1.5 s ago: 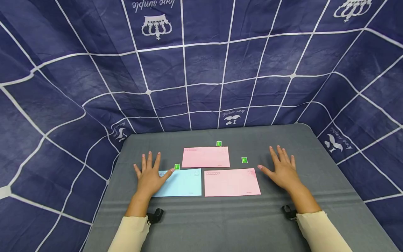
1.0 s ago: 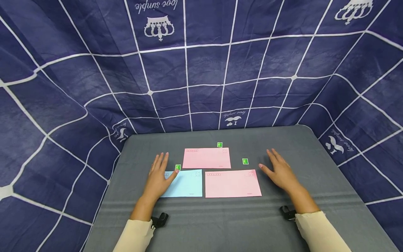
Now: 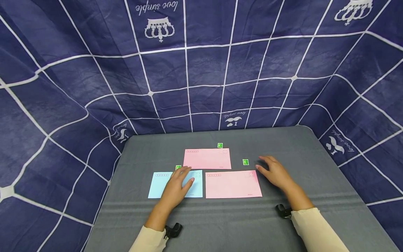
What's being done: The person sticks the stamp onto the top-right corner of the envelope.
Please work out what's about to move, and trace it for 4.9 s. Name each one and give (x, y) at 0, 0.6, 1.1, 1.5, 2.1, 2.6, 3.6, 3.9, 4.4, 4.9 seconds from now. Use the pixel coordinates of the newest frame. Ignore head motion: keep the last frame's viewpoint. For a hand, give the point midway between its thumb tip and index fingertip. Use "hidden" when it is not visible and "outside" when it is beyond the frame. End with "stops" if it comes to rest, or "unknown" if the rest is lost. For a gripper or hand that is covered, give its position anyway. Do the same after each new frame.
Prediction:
left hand: (190, 175) (196, 179) (203, 183) (206, 186) (212, 189) (215, 192) (218, 193) stops
right hand: (258, 162) (254, 164) (251, 165) (249, 164) (249, 163) (248, 163) (249, 162) (249, 161) stops

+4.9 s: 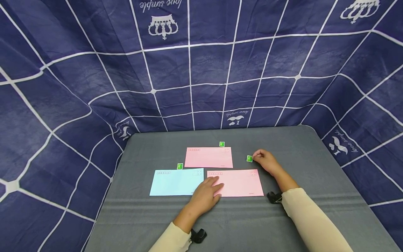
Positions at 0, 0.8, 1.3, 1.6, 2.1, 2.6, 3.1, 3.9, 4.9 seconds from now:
green postage stamp: (249, 159) (252, 161) (250, 166) (250, 168) (249, 171) stops
right hand: (253, 158) (255, 161) (254, 166) (253, 169) (252, 171) (251, 173) (251, 174) stops

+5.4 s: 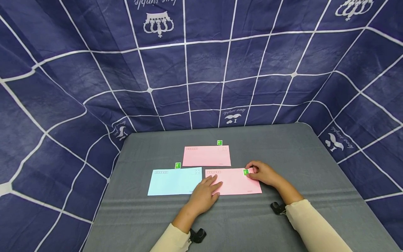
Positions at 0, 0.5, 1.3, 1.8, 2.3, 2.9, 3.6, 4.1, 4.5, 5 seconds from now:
left hand: (219, 190) (219, 190) (219, 190) (215, 184) (207, 182) (200, 179) (194, 177) (188, 177) (183, 179) (178, 179)
right hand: (246, 175) (247, 175) (248, 170) (249, 167) (248, 167) (243, 166) (237, 164) (232, 166) (227, 166) (221, 164)

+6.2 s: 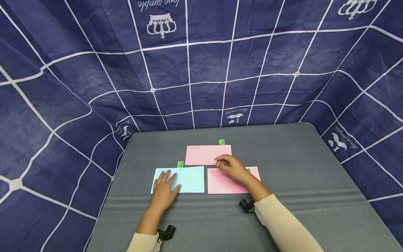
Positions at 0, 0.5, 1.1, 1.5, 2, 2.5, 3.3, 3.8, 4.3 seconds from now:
right hand: (214, 164) (209, 166) (202, 165) (196, 164) (192, 164) (188, 164) (184, 163) stops

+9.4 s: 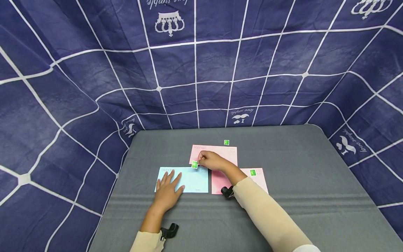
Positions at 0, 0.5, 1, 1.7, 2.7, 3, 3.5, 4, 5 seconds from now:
right hand: (197, 164) (199, 166) (200, 168) (201, 169) (200, 172) (199, 173) (199, 173) (199, 173) (202, 168)

